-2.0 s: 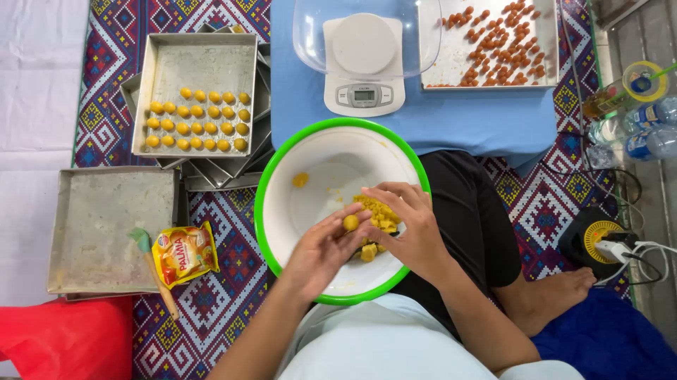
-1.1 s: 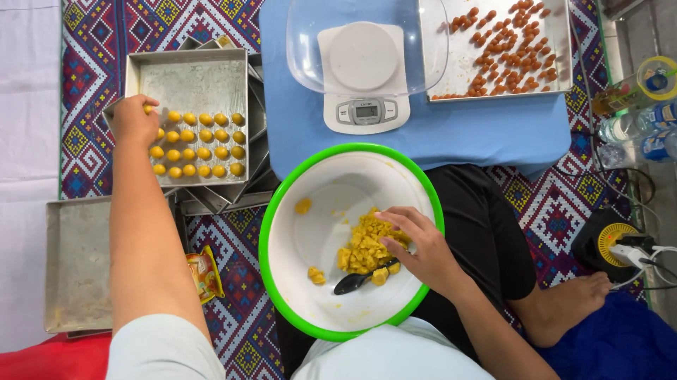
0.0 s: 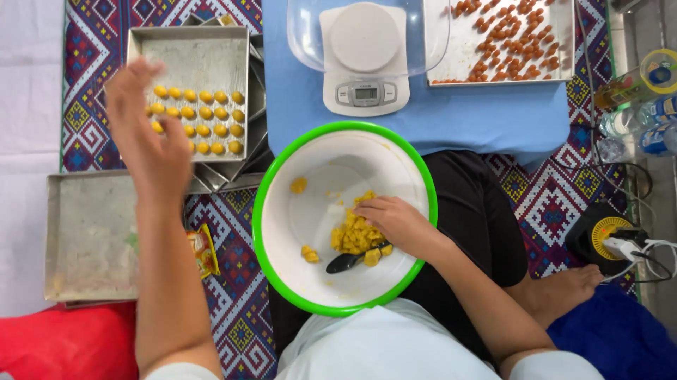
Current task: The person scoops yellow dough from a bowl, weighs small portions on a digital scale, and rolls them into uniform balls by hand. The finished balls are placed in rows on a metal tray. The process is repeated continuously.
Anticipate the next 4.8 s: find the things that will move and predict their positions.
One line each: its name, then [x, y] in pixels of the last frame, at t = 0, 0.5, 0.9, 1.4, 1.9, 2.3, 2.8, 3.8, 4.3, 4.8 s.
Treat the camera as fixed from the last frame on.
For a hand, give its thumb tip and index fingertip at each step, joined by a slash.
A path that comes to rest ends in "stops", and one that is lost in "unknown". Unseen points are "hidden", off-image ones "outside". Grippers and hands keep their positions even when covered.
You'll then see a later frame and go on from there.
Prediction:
yellow dough ball: hidden [374, 224] [382, 218] [388, 223] [395, 216] [394, 225] [399, 146] [366, 34] stops
left hand: [157, 114]/[155, 65] [312, 257]/[343, 232] [381, 231]/[372, 205] [387, 234]/[386, 218] [377, 240]/[376, 224] [369, 238]/[371, 222] [363, 238]/[365, 225] [366, 244]/[369, 230] stops
right hand: [370, 221]/[354, 212] [373, 228]/[370, 219] [381, 241]/[376, 201] [390, 227]/[390, 212] [389, 234]/[388, 202] [393, 222]/[388, 215] [400, 146]/[398, 148] [396, 226]/[387, 219] [392, 235]/[383, 231] [402, 199]/[394, 190]

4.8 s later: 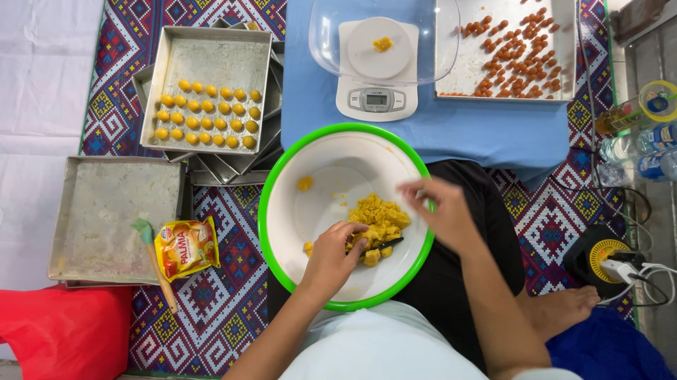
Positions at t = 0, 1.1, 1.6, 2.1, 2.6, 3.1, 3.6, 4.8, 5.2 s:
yellow dough ball: [382, 43] [368, 61] [364, 228] [364, 229] [364, 231] [364, 232] [364, 233] [349, 238] [348, 238]
left hand: [364, 238]/[367, 227] [346, 221]/[351, 203] [348, 189]/[383, 180] [343, 178]/[388, 163] [372, 183]/[406, 175] [356, 186]/[402, 168] [354, 184]/[398, 166] [341, 200]/[368, 173] [343, 203]/[370, 176]
right hand: [405, 197]/[398, 188] [368, 71]/[362, 57] [351, 213]/[329, 167] [335, 260]/[319, 222] [335, 261]/[316, 187] [385, 283]/[357, 233] [384, 278]/[362, 231] [489, 82]/[472, 77] [481, 91]/[479, 90]

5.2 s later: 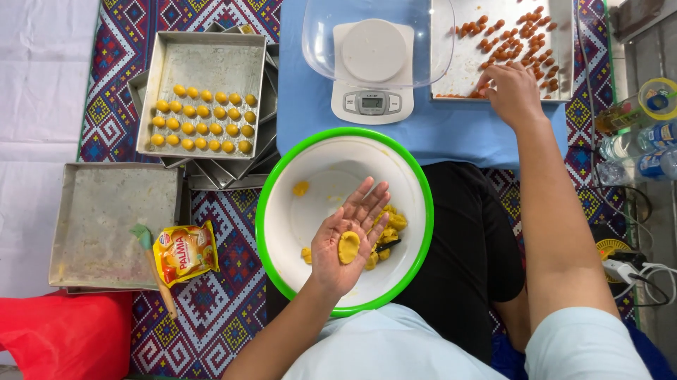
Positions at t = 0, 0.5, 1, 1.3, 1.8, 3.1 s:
yellow dough ball: [348, 246] [349, 243] [356, 239] [358, 249] [385, 228] [386, 215]
small brown filling piece: [483, 89] [482, 81] [357, 236] hidden hidden hidden
left hand: [343, 210]/[370, 181] [344, 206]/[373, 179] [336, 193]/[379, 169] [329, 195]/[385, 174] [352, 201]/[373, 177] [389, 225]/[384, 202]
right hand: [483, 91]/[481, 89] [485, 72]/[483, 72] [359, 243]/[353, 235] [362, 249]/[352, 241] [383, 235]/[383, 220] [394, 219]/[391, 206]

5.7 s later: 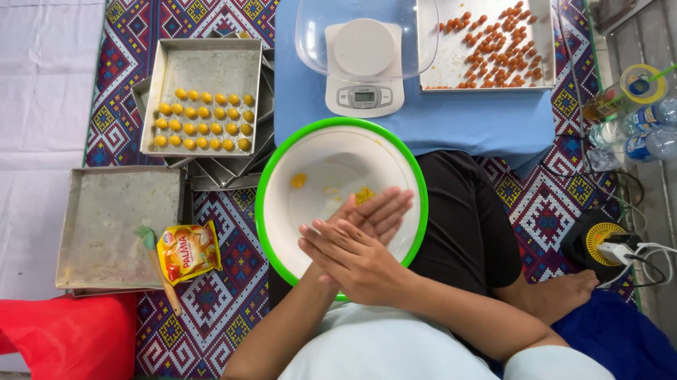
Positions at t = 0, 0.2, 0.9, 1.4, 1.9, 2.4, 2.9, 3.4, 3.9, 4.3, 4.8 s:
left hand: [352, 203]/[393, 196] [347, 203]/[390, 199] [350, 211]/[393, 200] [360, 192]/[401, 194] [344, 199]/[404, 197] [349, 204]/[395, 196] [352, 193]/[384, 189] [348, 199]/[378, 191] [330, 215]/[356, 185] [353, 194]/[393, 190] [351, 192]/[388, 189]
right hand: [341, 257]/[334, 223] [337, 232]/[329, 188] [326, 258]/[318, 201] [337, 278]/[303, 223] [312, 254]/[301, 196] [304, 301]/[288, 239] [319, 261]/[310, 193] [311, 277]/[292, 212] [314, 286]/[297, 225] [314, 282]/[300, 221] [317, 255]/[306, 190]

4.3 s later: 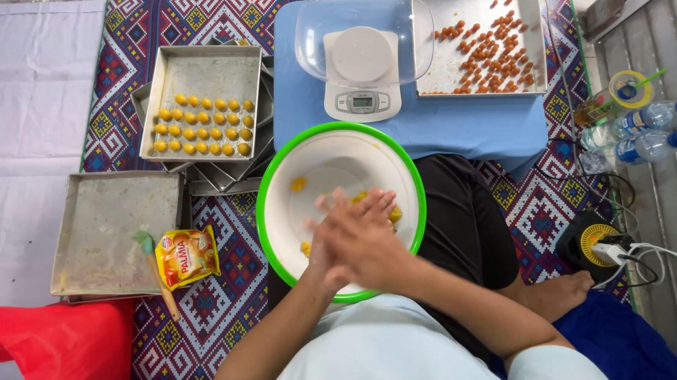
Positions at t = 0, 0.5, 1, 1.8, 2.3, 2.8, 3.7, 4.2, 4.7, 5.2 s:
yellow dough ball: hidden hidden hidden hidden [349, 237] [353, 229] [143, 95] [166, 103] [166, 103] [164, 96]
left hand: [354, 198]/[393, 193] [352, 196]/[388, 192] [345, 205]/[384, 199] [338, 196]/[376, 188] [366, 225]/[377, 190] [336, 201]/[370, 189] [148, 99]/[158, 95] [158, 108]/[171, 107] [155, 111]/[163, 101] [204, 175]/[216, 140]
right hand: [317, 286]/[302, 225] [320, 259]/[309, 194] [302, 296]/[284, 229] [303, 311]/[279, 236] [349, 256]/[320, 205] [348, 241]/[345, 220] [358, 208]/[352, 186] [359, 206]/[352, 186] [360, 204]/[353, 185] [330, 201]/[320, 196]

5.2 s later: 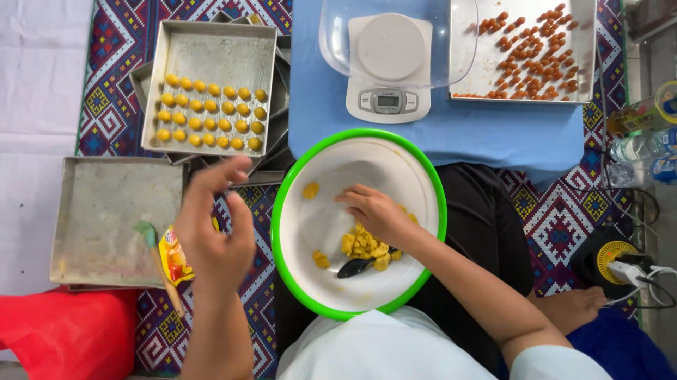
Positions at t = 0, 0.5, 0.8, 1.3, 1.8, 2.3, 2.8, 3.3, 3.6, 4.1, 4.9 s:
small yellow dough lump: [310, 190] [314, 189] [363, 207] [379, 233] [373, 238] [370, 242] [369, 237] [382, 230] [375, 237] [384, 235] [389, 238]
small brown filling piece: hidden hidden hidden hidden hidden hidden [491, 21] [500, 149] [489, 189] [428, 249] hidden
left hand: [225, 192]/[240, 156] [278, 254]/[287, 226] [322, 237]/[322, 206] [375, 240]/[379, 213] [382, 240]/[377, 215] [376, 242]/[374, 230] [378, 238]/[374, 226] [372, 228]/[376, 213] [374, 235]/[372, 219] [371, 234]/[376, 218] [383, 242]/[383, 220]
right hand: [347, 207]/[337, 200] [309, 193]/[307, 185] [367, 205]/[356, 191] [382, 246]/[373, 233] [389, 247]/[388, 225] [499, 39]/[493, 30] [483, 21]/[488, 17] [495, 150]/[499, 146] [489, 191]/[490, 184] [434, 251]/[427, 237] [409, 283]/[402, 268]

